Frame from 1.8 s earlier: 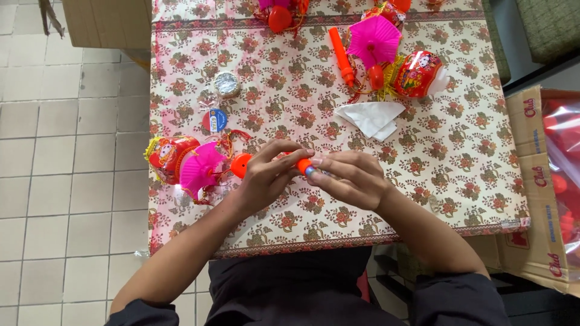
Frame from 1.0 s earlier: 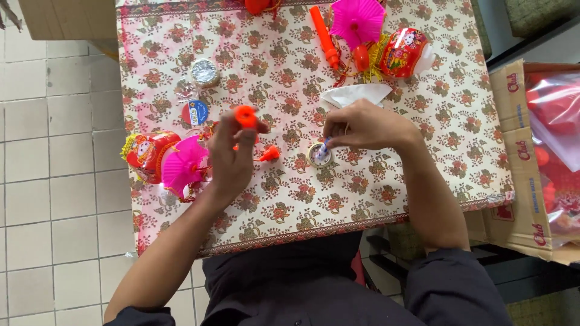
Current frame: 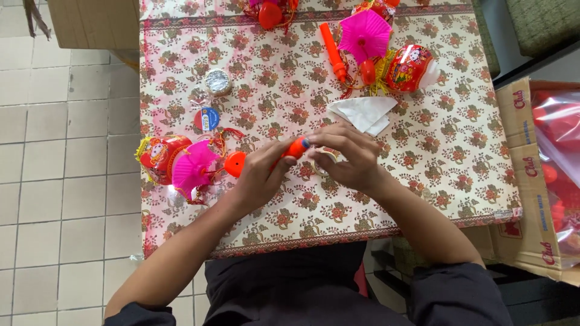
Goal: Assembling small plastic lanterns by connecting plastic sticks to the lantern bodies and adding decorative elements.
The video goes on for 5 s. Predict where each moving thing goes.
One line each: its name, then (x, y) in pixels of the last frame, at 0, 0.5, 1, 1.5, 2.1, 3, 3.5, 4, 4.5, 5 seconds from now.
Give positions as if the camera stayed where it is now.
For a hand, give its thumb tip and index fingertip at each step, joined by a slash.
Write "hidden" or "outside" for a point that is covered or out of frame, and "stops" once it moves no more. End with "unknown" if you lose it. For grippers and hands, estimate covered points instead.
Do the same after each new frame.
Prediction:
orange plastic handle tube: (288, 154) (209, 123) (216, 119) (245, 138) (252, 144) (262, 153) (264, 157) (264, 156) (255, 172) (261, 166)
small orange handle cap: (277, 163) (277, 163) (292, 118) (333, 96) (319, 108) (288, 147) (285, 153) (289, 152) (279, 162) (282, 162)
red lantern with pink umbrella and yellow tassel: (169, 159) (169, 159) (171, 162) (214, 135) (261, 137) (265, 129) (263, 129) (267, 125) (266, 131) (264, 124)
blue and white battery: (305, 144) (206, 112) (215, 103) (255, 126) (272, 136) hidden hidden hidden hidden hidden
left hand: (292, 156)/(299, 136) (200, 129)/(231, 123) (207, 121)/(237, 118) (249, 141)/(262, 135) (266, 148)/(267, 134) (276, 155)/(277, 143) (273, 151)/(282, 153) (282, 160)/(282, 143) (268, 155)/(272, 179) (275, 156)/(280, 170)
right hand: (310, 156)/(309, 139) (287, 163)/(281, 148) (292, 128)/(283, 117) (318, 98)/(321, 94) (316, 111)/(323, 100) (291, 147)/(290, 144) (291, 154)/(287, 152) (290, 157)/(291, 147) (287, 165)/(280, 165) (288, 163)/(285, 164)

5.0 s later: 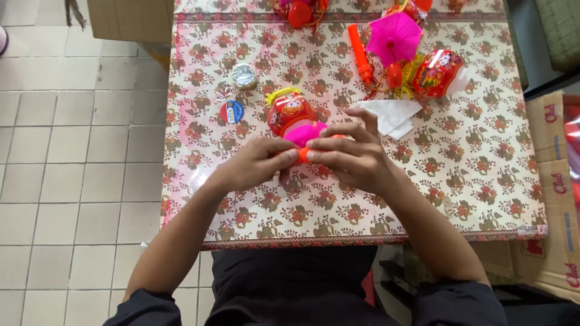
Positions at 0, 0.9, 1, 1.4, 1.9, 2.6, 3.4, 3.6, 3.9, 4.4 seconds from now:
orange plastic handle tube: (283, 158) (289, 154) (286, 154) (288, 153) (287, 128) (287, 121) (289, 116) (288, 116) (292, 114) (296, 117)
small orange handle cap: (306, 155) (313, 149) (310, 151) (312, 150) (327, 132) (333, 129) (331, 130) (331, 131) (335, 127) (341, 122)
red lantern with pink umbrella and yellow tassel: (292, 115) (291, 113) (291, 113) (291, 113) (289, 120) (270, 146) (273, 150) (270, 146) (269, 149) (275, 152)
left hand: (298, 150)/(300, 164) (304, 163)/(302, 146) (303, 162)/(300, 147) (297, 161)/(307, 144) (252, 105)/(275, 96) (271, 124)/(272, 103) (244, 113)/(253, 88) (257, 110)/(257, 89) (256, 107)/(258, 87) (269, 118)/(257, 85)
right hand: (311, 156)/(308, 157) (304, 158)/(307, 141) (305, 157)/(306, 144) (310, 156)/(311, 142) (320, 137)/(326, 126) (327, 134)/(334, 122) (325, 137)/(333, 125) (324, 138)/(332, 125) (326, 135)/(334, 124) (334, 130)/(341, 116)

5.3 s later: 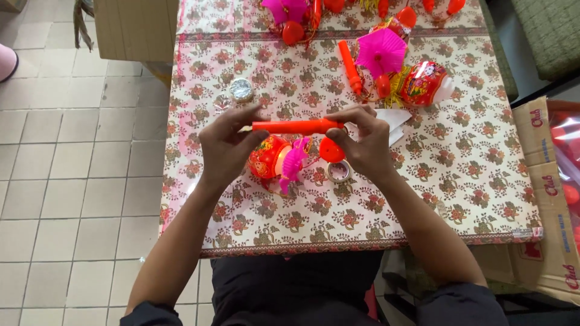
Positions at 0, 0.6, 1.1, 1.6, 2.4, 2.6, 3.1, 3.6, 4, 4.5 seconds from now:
orange plastic handle tube: (289, 127) (289, 136) (277, 137) (272, 133) (259, 134) (264, 137) (278, 144) (271, 147) stops
small orange handle cap: (331, 126) (329, 129) (299, 115) (295, 115) (295, 123) (298, 129) (304, 136) (305, 142) stops
red lantern with pink umbrella and yellow tassel: (271, 158) (276, 166) (285, 168) (281, 161) (287, 161) stops
left hand: (267, 130)/(259, 106) (271, 137)/(270, 130) (279, 141)/(287, 113) (278, 139)/(280, 112) (269, 143)/(265, 121) (270, 142)/(269, 125) (286, 151)/(283, 133) (281, 158)/(277, 139) (283, 160)/(277, 139) (287, 153)/(276, 141)
right hand: (325, 131)/(329, 117) (325, 135)/(327, 119) (287, 117)/(288, 113) (283, 117)/(287, 111) (291, 128)/(291, 117) (293, 133)/(292, 119) (299, 143)/(302, 128) (303, 152)/(300, 130) (294, 151)/(297, 142) (296, 145)/(299, 134)

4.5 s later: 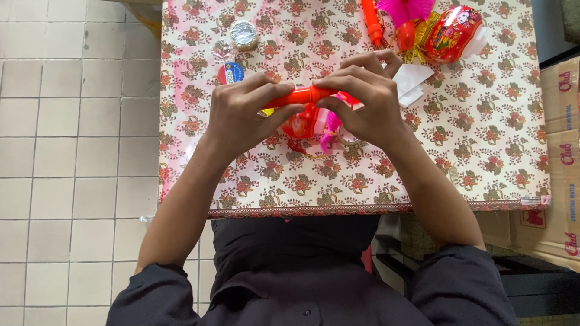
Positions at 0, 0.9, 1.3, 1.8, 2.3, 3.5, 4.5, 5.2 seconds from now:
orange plastic handle tube: (283, 99) (284, 92) (284, 84) (281, 82) (285, 89) (287, 97) (285, 97) (324, 135)
small orange handle cap: (320, 93) (324, 89) (328, 83) (328, 82) (328, 85) (331, 77) (371, 50) (371, 50)
red lantern with pink umbrella and yellow tassel: (303, 120) (305, 119) (303, 114) (304, 114) (304, 116) (304, 117) (305, 107) (305, 107)
blue and white battery: hidden hidden hidden hidden hidden (307, 94) (382, 98) (353, 131)
left hand: (303, 107)/(291, 93) (291, 111)/(282, 79) (270, 75)/(272, 70) (282, 88)/(273, 77) (290, 99)/(284, 82) (289, 97)/(295, 88) (296, 103)/(296, 82) (335, 145)/(333, 123)
right hand: (313, 98)/(317, 85) (316, 97)/(323, 81) (320, 88)/(330, 77) (320, 88)/(327, 71) (318, 91)/(324, 75) (326, 81)/(333, 67) (402, 102)/(407, 95) (366, 129)/(364, 120)

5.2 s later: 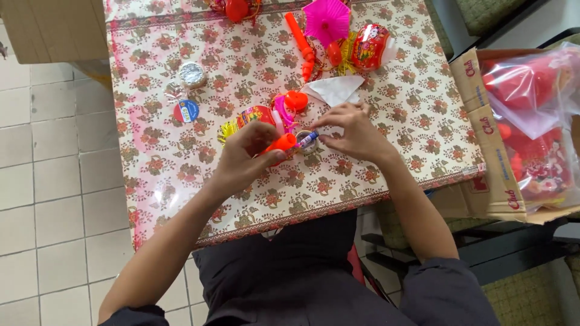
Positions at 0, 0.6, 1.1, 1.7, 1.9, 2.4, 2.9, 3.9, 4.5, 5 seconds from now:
orange plastic handle tube: (277, 147) (278, 132) (251, 117) (182, 107) (182, 108) (188, 109) (187, 109) (196, 108) (196, 109) (201, 112)
small orange handle cap: (307, 70) (307, 70) (307, 70) (307, 70) (307, 70) (307, 70) (288, 78) (289, 33) (250, 94) (248, 102)
red lantern with pink umbrella and yellow tassel: (258, 123) (258, 123) (258, 123) (258, 123) (258, 123) (258, 123) (230, 139) (234, 137) (237, 145) (237, 145)
blue and white battery: hidden hidden (327, 123) (307, 140) stops
left hand: (289, 154)/(283, 135) (274, 133)/(278, 128) (264, 121)/(259, 108) (191, 98)/(174, 88) (190, 100)/(174, 89) (196, 103)/(182, 92) (194, 103)/(181, 93) (201, 109)/(197, 88) (206, 114)/(194, 102) (211, 117)/(202, 106)
right hand: (317, 136)/(313, 128) (287, 126)/(275, 118) (318, 129)/(317, 119) (309, 145)/(305, 139) (307, 145)/(305, 138) (300, 114)/(294, 92) (277, 115)/(267, 105) (272, 48)/(284, 34) (248, 100)/(248, 88) (244, 110)/(244, 97)

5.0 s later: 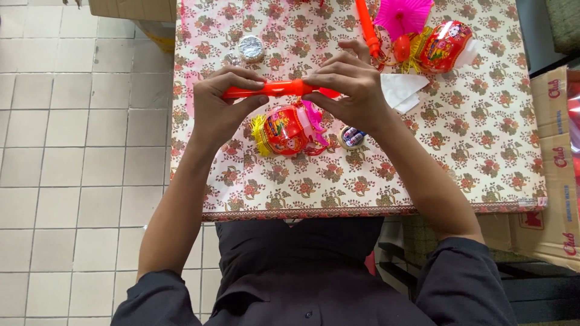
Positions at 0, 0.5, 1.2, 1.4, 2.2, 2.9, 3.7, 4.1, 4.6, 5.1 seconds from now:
orange plastic handle tube: (260, 90) (267, 76) (277, 73) (276, 73) (279, 76) (279, 78) (279, 84) (281, 83) (282, 85) (293, 53)
small orange handle cap: (305, 87) (314, 76) (322, 76) (322, 76) (324, 79) (323, 79) (321, 86) (324, 83) (321, 84) (335, 62)
left hand: (269, 97)/(262, 84) (237, 77)/(242, 61) (240, 72)/(222, 43) (235, 77)/(212, 33) (251, 80)/(236, 51) (254, 80)/(249, 63) (249, 76)/(254, 70) (262, 87)/(260, 73) (255, 80)/(258, 73) (256, 81)/(242, 44)
right hand: (302, 95)/(306, 81) (308, 87)/(316, 72) (315, 84)/(323, 69) (314, 86)/(324, 72) (315, 87)/(325, 73) (314, 89)/(323, 75) (312, 93)/(320, 80) (320, 87)/(325, 77) (315, 90)/(323, 80) (330, 65)/(334, 55)

